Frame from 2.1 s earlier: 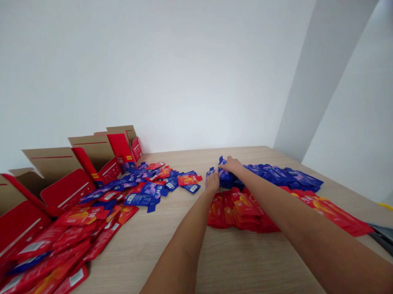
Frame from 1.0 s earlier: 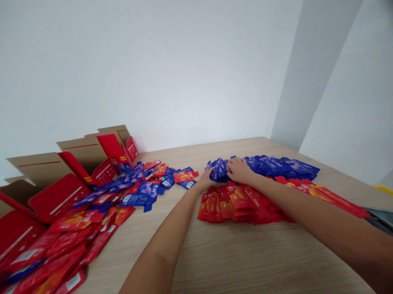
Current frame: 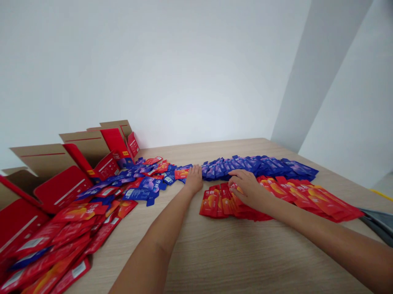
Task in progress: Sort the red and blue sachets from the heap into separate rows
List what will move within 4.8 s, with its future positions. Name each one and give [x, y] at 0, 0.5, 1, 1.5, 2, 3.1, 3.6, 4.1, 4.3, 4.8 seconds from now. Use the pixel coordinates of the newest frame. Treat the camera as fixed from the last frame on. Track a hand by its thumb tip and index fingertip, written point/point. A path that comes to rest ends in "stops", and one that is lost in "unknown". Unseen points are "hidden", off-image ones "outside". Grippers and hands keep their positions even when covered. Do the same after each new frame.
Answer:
red sachet: [182, 174] [161, 197] [124, 239] [151, 283] [150, 250] stops
stack of blue sachets: hidden hidden hidden hidden [138, 247] hidden [187, 275] [181, 288] [187, 274] [201, 259]
blue sachet: hidden hidden hidden hidden hidden [132, 202] [135, 234] [172, 285] [178, 275] hidden
left hand: [202, 181]/[201, 168] [172, 193]/[172, 185] [102, 237]/[112, 222] [131, 238]/[132, 222] [127, 244]/[131, 251] [141, 211]/[135, 199] [122, 236]/[137, 228] [177, 251]/[178, 245] unknown
right hand: [233, 188]/[229, 187] [229, 216]/[225, 216] outside outside outside/[158, 275] unknown

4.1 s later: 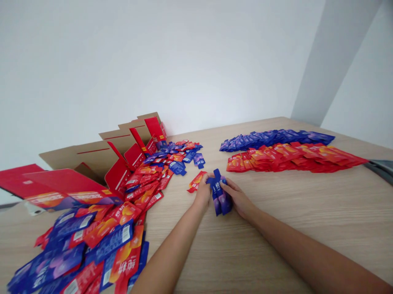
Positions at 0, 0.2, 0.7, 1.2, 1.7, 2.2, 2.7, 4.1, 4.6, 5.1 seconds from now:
stack of blue sachets: [222, 194] [224, 189] [231, 184] [226, 181] [226, 181] [226, 179] [227, 180] [224, 182] [223, 181] [223, 185]
blue sachet: [177, 168] [177, 168] [177, 168] [177, 168] [177, 168] [188, 168] [201, 176] hidden hidden hidden
blue sachet: hidden hidden hidden hidden hidden hidden [183, 164] [187, 164] [198, 172] [217, 182]
right hand: [220, 183]/[217, 180] [227, 177]/[225, 176] [236, 174]/[235, 175] [225, 178]/[222, 180] [228, 177]/[229, 176] [226, 179]/[228, 174] stops

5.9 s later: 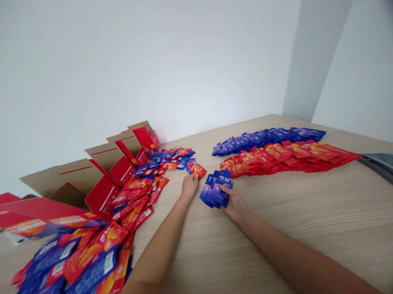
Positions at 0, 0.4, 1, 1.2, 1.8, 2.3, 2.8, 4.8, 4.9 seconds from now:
red sachet: [197, 170] [197, 165] [177, 200] [167, 192] [173, 202] stops
blue sachet: [189, 169] [184, 164] [181, 187] [155, 190] [190, 200] [206, 187] hidden hidden hidden
left hand: [196, 174]/[199, 177] [197, 171]/[188, 163] [167, 200]/[167, 183] [155, 193]/[150, 182] [184, 174]/[184, 180] [203, 177]/[209, 183] [217, 204]/[213, 201] [211, 206]/[208, 206] [210, 206]/[209, 207]
right hand: [218, 185]/[220, 183] [218, 185]/[220, 184] [217, 187]/[219, 185] [217, 188]/[219, 185] [214, 191]/[214, 190] [217, 187]/[218, 182] [215, 192]/[220, 177] [213, 201]/[212, 200] [214, 201]/[212, 196]

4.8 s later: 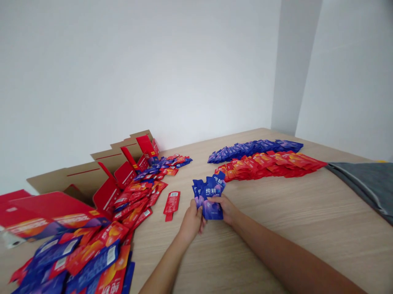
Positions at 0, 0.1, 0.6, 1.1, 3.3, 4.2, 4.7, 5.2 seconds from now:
left hand: [205, 204]/[203, 206] [204, 205]/[203, 206] [207, 215]/[201, 194] [208, 216]/[205, 195] [264, 220]/[268, 214] [163, 162]/[158, 159] [171, 170]/[169, 168] [171, 200]/[175, 193]
right hand: [207, 199]/[206, 199] [207, 199]/[206, 196] [202, 211]/[205, 182] [202, 211]/[203, 188] [256, 141]/[253, 143] [201, 191]/[201, 198] [200, 191]/[201, 200] [201, 197]/[199, 196]

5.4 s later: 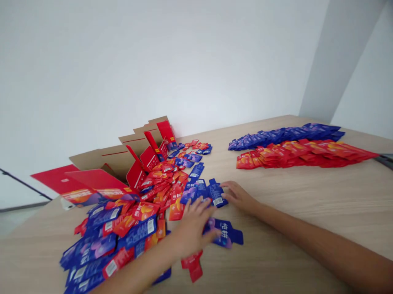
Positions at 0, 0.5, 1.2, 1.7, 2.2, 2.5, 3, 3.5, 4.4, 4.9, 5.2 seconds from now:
stack of blue sachets: [223, 234] [215, 220] [237, 197] [249, 184] [244, 193] [243, 192] [245, 188] [244, 189] [239, 195] [244, 193] [246, 189]
blue sachet: [216, 194] [216, 194] [216, 194] [221, 182] [216, 181] [220, 181] [240, 190] hidden hidden hidden hidden
blue sachet: hidden hidden hidden [197, 191] [197, 191] [197, 191] [197, 191] [193, 193] [230, 196] hidden hidden
blue sachet: hidden hidden hidden hidden [192, 182] [192, 182] [192, 182] [192, 182] [192, 182] [195, 178] [215, 171]
left hand: [216, 232]/[217, 207] [190, 219]/[202, 204] [245, 199]/[234, 192] [239, 200]/[231, 196] [215, 193]/[215, 192] [219, 194]/[222, 194] [249, 201]/[247, 204] [223, 186]/[220, 196] [226, 185]/[227, 191] [190, 186]/[190, 182] [204, 185]/[208, 176]
right hand: [224, 196]/[219, 189] [239, 220]/[224, 219] [240, 190]/[237, 195] [247, 180]/[246, 181] [243, 188]/[238, 185] [242, 188]/[237, 186] [245, 183]/[242, 180] [245, 184]/[242, 183] [240, 189]/[236, 183] [243, 186]/[240, 181] [247, 184]/[243, 182]

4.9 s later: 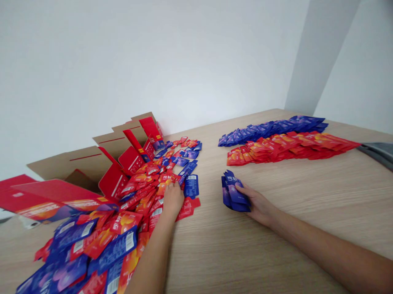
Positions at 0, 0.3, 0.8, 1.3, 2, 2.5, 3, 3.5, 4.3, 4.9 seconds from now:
blue sachet: [182, 180] [204, 172] [220, 192] [222, 192] hidden hidden hidden hidden hidden hidden
blue sachet: [192, 186] [192, 186] [192, 186] [192, 186] [193, 184] [200, 184] [215, 219] [219, 188] [228, 185] hidden
left hand: [178, 190]/[178, 184] [193, 188]/[197, 176] [220, 202]/[213, 191] [226, 193]/[223, 191] [200, 191]/[190, 179] [193, 190]/[195, 187] [218, 210]/[223, 202] [232, 195]/[232, 194] [230, 212]/[232, 213] [191, 170]/[192, 168]
right hand: [234, 187]/[231, 180] [238, 183]/[234, 181] [235, 186]/[232, 181] [236, 183]/[235, 174] [238, 184]/[236, 177] [237, 192]/[233, 182] [237, 196]/[231, 186] [239, 186]/[235, 182] [236, 193]/[232, 187] [238, 184]/[236, 177]

